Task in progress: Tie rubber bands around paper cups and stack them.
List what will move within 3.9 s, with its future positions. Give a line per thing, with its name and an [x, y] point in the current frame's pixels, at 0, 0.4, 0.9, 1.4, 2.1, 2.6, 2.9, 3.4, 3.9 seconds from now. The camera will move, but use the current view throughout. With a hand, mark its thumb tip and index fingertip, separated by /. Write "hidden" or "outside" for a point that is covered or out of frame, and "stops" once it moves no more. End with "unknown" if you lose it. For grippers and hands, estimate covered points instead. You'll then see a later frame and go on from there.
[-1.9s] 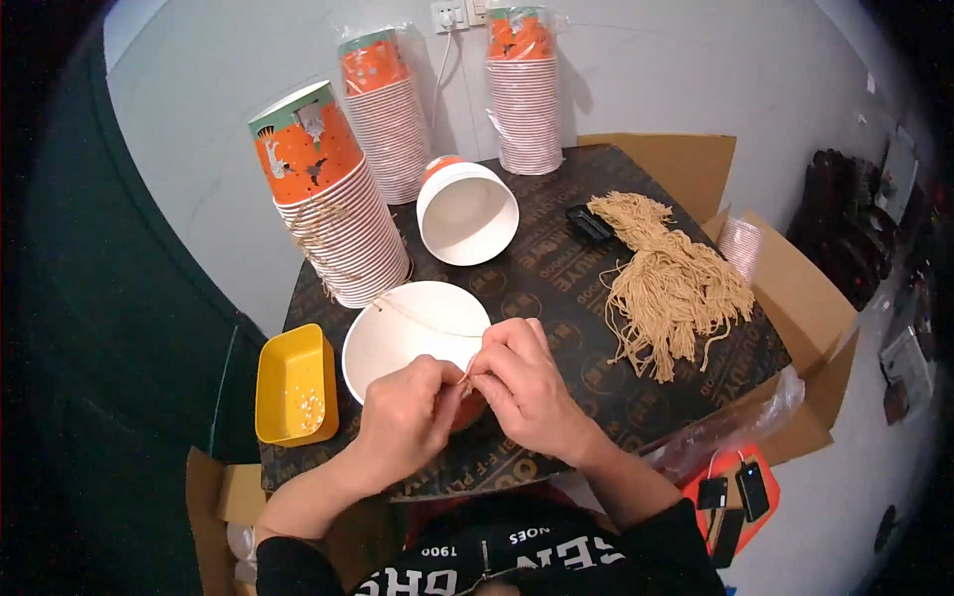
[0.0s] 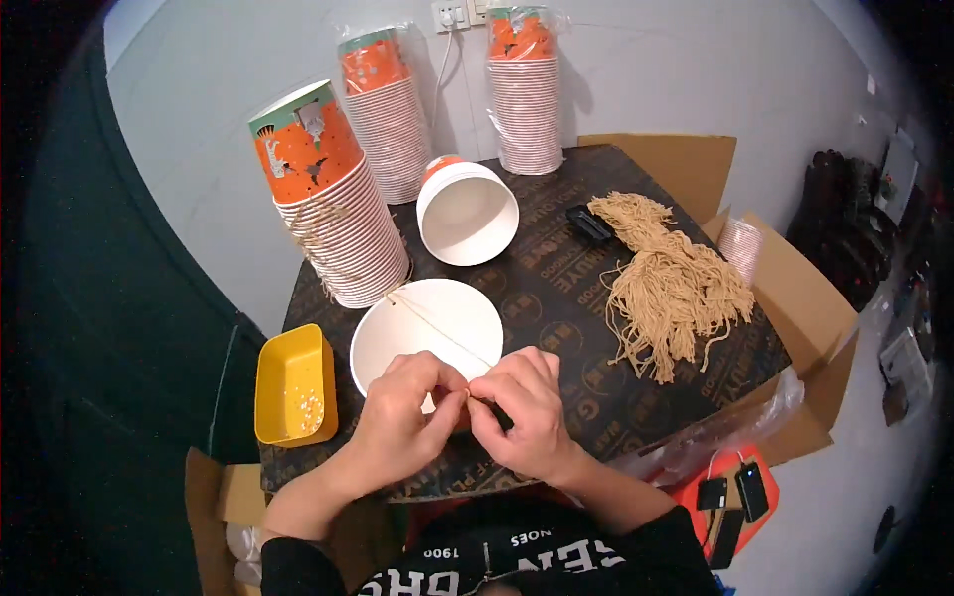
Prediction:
orange paper bucket cup: [426, 340] [427, 339] [426, 339] [428, 338] [463, 344] [460, 339] [466, 338] [203, 229] [250, 96]
piece of tan twine: [452, 340] [451, 339] [451, 338] [455, 339] [513, 358] [543, 344] [529, 326] hidden hidden
left hand: [456, 397]/[455, 391] [455, 390]/[453, 383] [453, 403]/[456, 388] [458, 399]/[459, 393] [451, 401]/[451, 395] [387, 346]/[371, 350] [391, 345]/[384, 367] [190, 177]/[190, 183] [303, 81]/[300, 82]
right hand: [475, 395]/[476, 391] [477, 392]/[478, 388] [475, 389]/[478, 390] [476, 394]/[479, 391] [507, 419]/[511, 415] [545, 400]/[541, 372] [601, 346]/[600, 316] [549, 334]/[538, 324] [546, 370]/[534, 364]

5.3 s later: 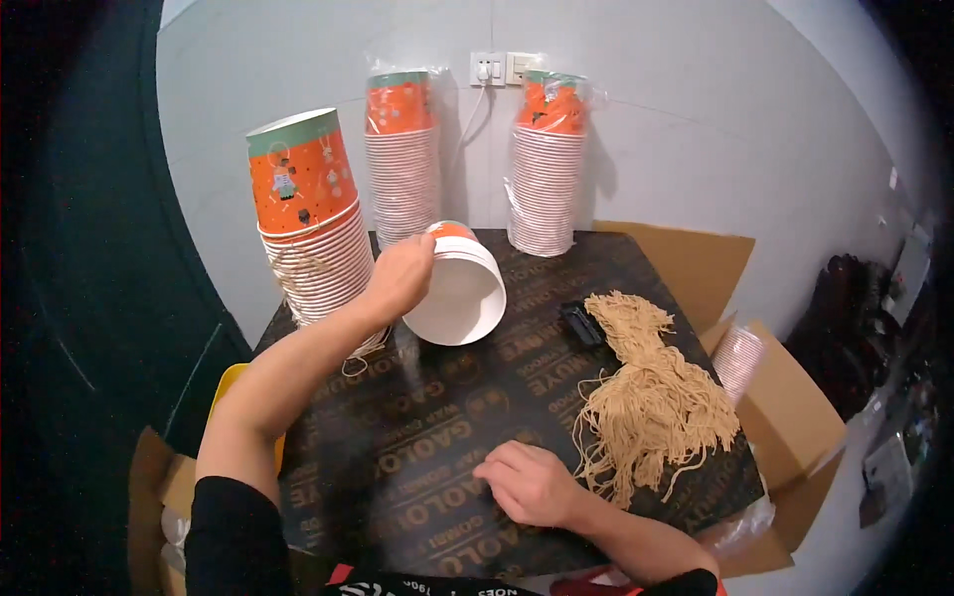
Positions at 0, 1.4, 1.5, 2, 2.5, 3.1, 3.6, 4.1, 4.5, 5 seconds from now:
orange paper bucket cup: [455, 298] [484, 395] [487, 403] [487, 392] [518, 395] [438, 464] [420, 462] stops
short stack of nested orange cups: [455, 246] [437, 301] [435, 303] [428, 301] [455, 298] [470, 314] stops
left hand: [422, 265]/[424, 253] [438, 432]/[426, 416] [442, 446]/[428, 429] [446, 443]/[417, 381] [422, 424]/[416, 362] [422, 529]/[417, 400] [420, 521]/[406, 414] [413, 518]/[391, 415] stops
right hand: [494, 484]/[482, 473] [537, 411]/[551, 395] [542, 410]/[549, 398] [549, 415]/[547, 406] [572, 407]/[567, 390] [512, 440]/[505, 437] [619, 402]/[618, 397] [660, 391]/[660, 389] [668, 435]/[670, 434] [600, 462]/[595, 458]

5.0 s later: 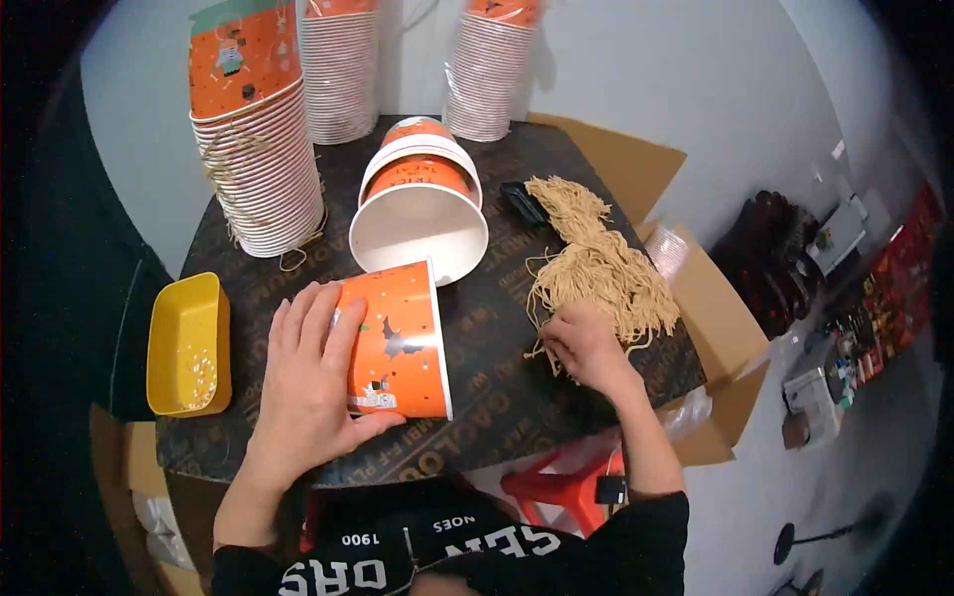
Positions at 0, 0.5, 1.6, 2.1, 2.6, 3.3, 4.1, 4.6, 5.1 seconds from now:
orange paper bucket cup: [385, 343] [384, 345] [384, 329] [363, 359] [335, 335] [331, 343] [327, 337] [329, 333] [309, 303]
piece of tan twine: hidden [533, 347] [517, 353] [520, 355] [507, 359] [498, 364] [491, 355] [488, 350] [492, 336]
left hand: [391, 414]/[357, 302] [390, 414]/[359, 303] [400, 418]/[361, 326] [361, 385]/[366, 324] [344, 406]/[345, 399] [330, 376]/[337, 364] [374, 387]/[393, 359] [382, 388]/[393, 377] [366, 324]/[364, 331]
right hand: [555, 340]/[550, 336] [541, 344]/[543, 340] [474, 413]/[492, 363] [442, 382]/[438, 337] [441, 401]/[454, 350] [426, 401]/[437, 361] [411, 388]/[417, 350] [403, 386]/[410, 351] [390, 327]/[382, 298]

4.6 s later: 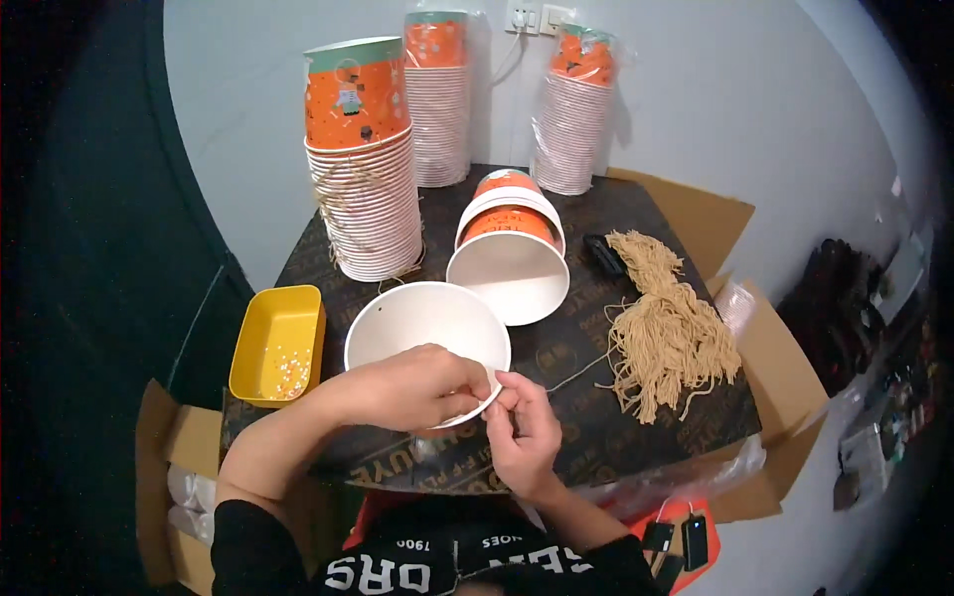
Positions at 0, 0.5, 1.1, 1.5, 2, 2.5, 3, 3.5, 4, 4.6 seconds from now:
orange paper bucket cup: [428, 350] [411, 323] [419, 294] [415, 304] [403, 287] [414, 291] [427, 294] [434, 297] [436, 301] [436, 313]
piece of tan twine: [566, 380] [571, 369] [568, 365] [565, 365] [575, 362] stops
left hand: [469, 403]/[479, 396] [462, 347]/[458, 354] [440, 349]/[444, 338] [455, 369]/[458, 339] [439, 359]/[439, 331] [447, 354]/[433, 349] [450, 359]/[435, 357] [457, 366]/[444, 363] [461, 373]/[451, 370] [474, 391]/[475, 370]
right hand: [487, 405]/[498, 374] [481, 353]/[477, 327] [482, 358]/[481, 340] [484, 362]/[484, 341] [494, 357]/[493, 356] [489, 365]/[495, 357] [486, 370]/[488, 355] [486, 370]/[496, 354] [484, 369]/[494, 353] [490, 377]/[500, 359]

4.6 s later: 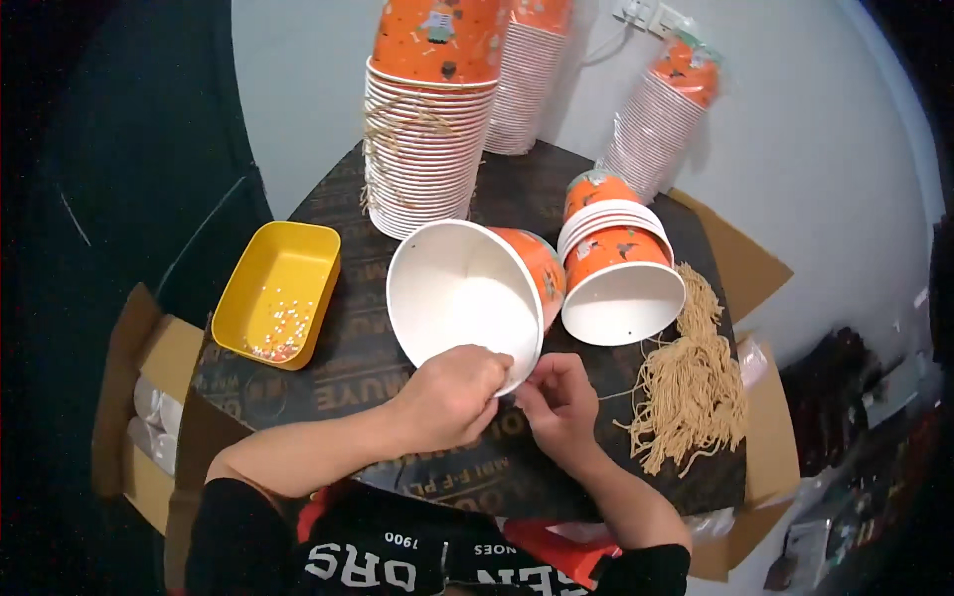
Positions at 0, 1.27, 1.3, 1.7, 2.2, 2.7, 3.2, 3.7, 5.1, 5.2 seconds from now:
orange paper bucket cup: [474, 302] [456, 304] [456, 303] [457, 303] [448, 311] [424, 310] [447, 277] [439, 287] [463, 289] [461, 287]
piece of tan twine: [608, 396] [594, 399] [593, 398] [589, 399] [588, 398] [602, 406] [626, 399] [632, 394] [535, 309] [533, 309]
left hand: [493, 400]/[502, 380] [499, 394]/[492, 381] [499, 390]/[492, 377] [480, 358]/[479, 351] [487, 375]/[478, 365] [485, 373]/[474, 375] [499, 345]/[481, 348] [524, 322]/[507, 335] [528, 317]/[519, 317] [524, 318]/[516, 315]
right hand: [513, 387]/[530, 371] [496, 391]/[517, 369] [498, 388]/[519, 366] [511, 366]/[523, 350] [506, 368]/[516, 350] [496, 380]/[496, 382] [508, 350]/[512, 368] [501, 350]/[495, 352] [540, 332]/[546, 324] [540, 336]/[545, 328]

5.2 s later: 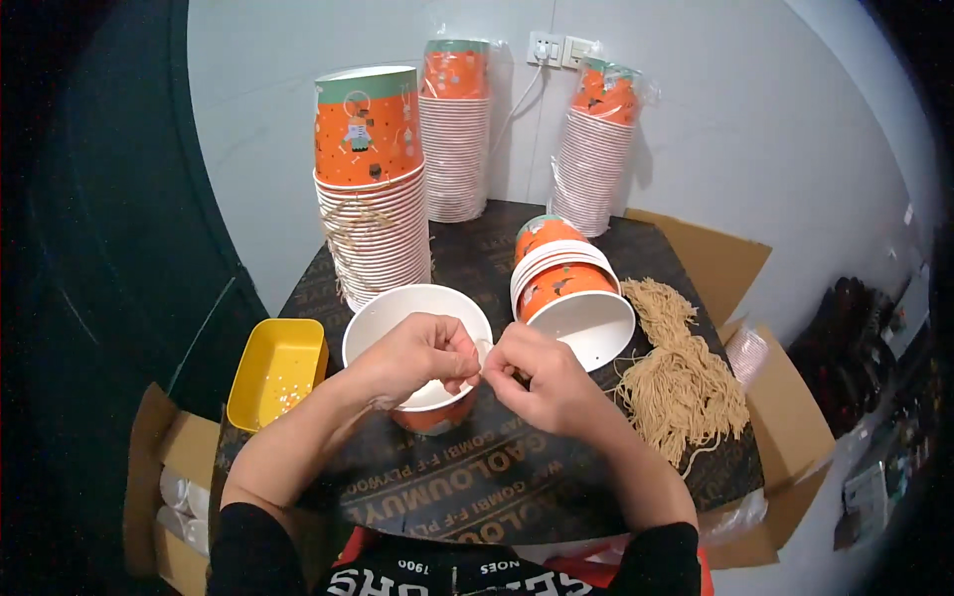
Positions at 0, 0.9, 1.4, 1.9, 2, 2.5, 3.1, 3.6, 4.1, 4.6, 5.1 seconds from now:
orange paper bucket cup: [417, 352] [415, 345] [415, 343] [414, 339] [416, 340] [417, 342] [417, 343] [414, 342] [411, 341] [411, 341] [428, 393]
piece of tan twine: [481, 358] [475, 352] [475, 355] [467, 353] [468, 360] [465, 368] [464, 367] [461, 367] [476, 364] [487, 361] [491, 356]
left hand: [477, 367]/[470, 366] [463, 365]/[462, 352] [468, 362]/[460, 355] [450, 346]/[443, 347] [450, 350]/[444, 346] [457, 367]/[453, 361] [459, 359]/[451, 355] [450, 363]/[452, 358] [451, 366]/[448, 365] [444, 371]/[441, 370] [358, 372]/[412, 367]
right hand: [492, 379]/[495, 371] [487, 357]/[480, 347] [485, 363]/[484, 363] [488, 380]/[485, 374] [489, 364]/[487, 359] [471, 358]/[471, 359] [472, 359]/[474, 360] [468, 359]/[462, 367] [485, 348]/[483, 353] [502, 347]/[504, 330] [484, 360]/[492, 374]

